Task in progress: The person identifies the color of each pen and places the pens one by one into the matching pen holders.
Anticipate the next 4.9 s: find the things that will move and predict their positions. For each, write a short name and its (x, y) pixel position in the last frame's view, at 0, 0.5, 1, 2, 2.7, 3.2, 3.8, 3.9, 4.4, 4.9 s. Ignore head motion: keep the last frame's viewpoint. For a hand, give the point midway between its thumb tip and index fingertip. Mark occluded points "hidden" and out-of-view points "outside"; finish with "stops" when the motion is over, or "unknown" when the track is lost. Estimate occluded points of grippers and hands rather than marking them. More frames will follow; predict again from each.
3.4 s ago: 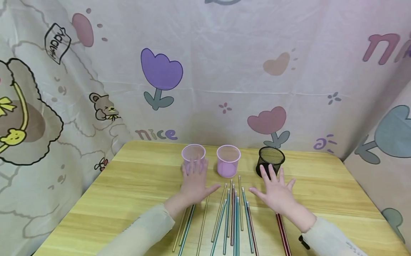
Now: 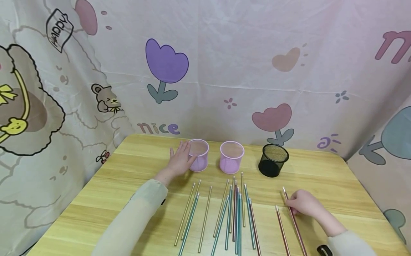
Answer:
red pencil: (295, 221) (295, 206) (289, 175) (253, 141) (224, 138) (215, 144) (207, 150) stops
right hand: (288, 209) (292, 193) (292, 166) (259, 136) (227, 133) (218, 139) (222, 139) (226, 139) (253, 153) (272, 189)

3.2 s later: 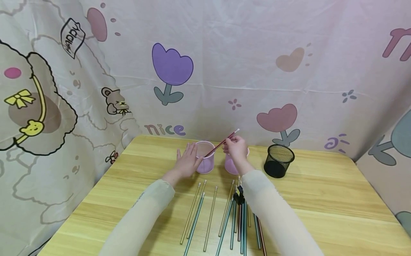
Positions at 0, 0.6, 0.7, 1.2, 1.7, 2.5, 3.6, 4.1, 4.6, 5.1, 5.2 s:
red pencil: (220, 144) (212, 150) stops
red pencil: (288, 236) (288, 236) (288, 236) (288, 236) (288, 236) (293, 233) (292, 211) (286, 191) (280, 166) (268, 148) (265, 145)
right hand: (223, 139) (226, 139) (230, 139) (257, 153) (277, 189) (288, 227) (289, 200) (286, 182) (285, 159) (274, 143) (270, 141)

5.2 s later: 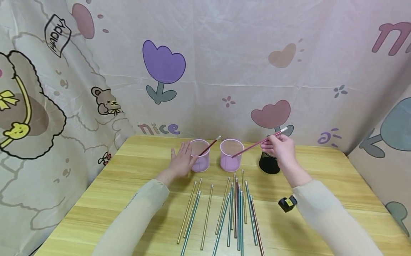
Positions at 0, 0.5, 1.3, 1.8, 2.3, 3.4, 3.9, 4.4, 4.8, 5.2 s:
red pencil: (259, 142) (240, 137) (220, 139) (213, 144) (207, 149) stops
red pencil: (258, 225) (258, 225) (258, 225) (258, 225) (258, 225) (258, 225) (258, 226) (267, 224) (270, 212) (268, 190)
right hand: (264, 138) (245, 133) (224, 133) (215, 141) (221, 139) (256, 198) (255, 211) (259, 208) (262, 196) (266, 178)

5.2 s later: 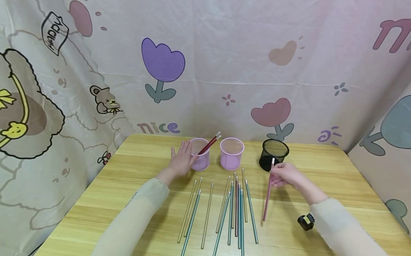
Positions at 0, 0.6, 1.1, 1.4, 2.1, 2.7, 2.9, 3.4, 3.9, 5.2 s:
red pencil: (268, 189) (267, 180) (264, 167) (257, 156) (237, 138) (226, 137) (221, 140) (211, 146) stops
right hand: (267, 176) (268, 168) (268, 156) (264, 147) (245, 133) (231, 131) (227, 133) (214, 142) (227, 143) (248, 192)

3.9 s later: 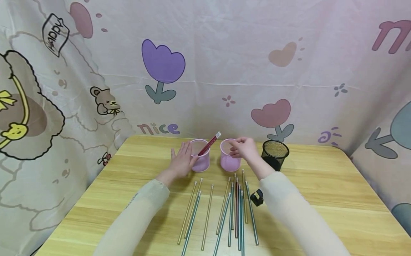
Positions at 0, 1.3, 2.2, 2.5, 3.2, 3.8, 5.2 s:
teal pencil: (252, 213) (252, 213) (258, 210) (258, 206) (257, 198) (259, 185) (252, 137)
right hand: (227, 144) (248, 192) (249, 199) (251, 193) (252, 185) (258, 173) (256, 132)

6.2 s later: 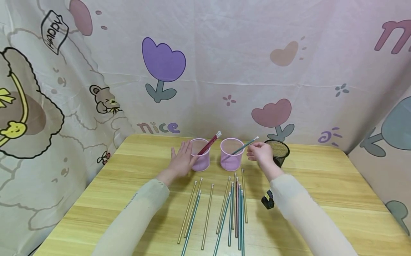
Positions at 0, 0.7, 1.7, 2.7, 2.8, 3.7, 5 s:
gold pencil: (245, 196) (245, 196) (245, 195) (247, 191) (248, 191) (255, 186) (305, 145)
right hand: (247, 147) (248, 165) (241, 184) (243, 179) (244, 177) (253, 173) (315, 138)

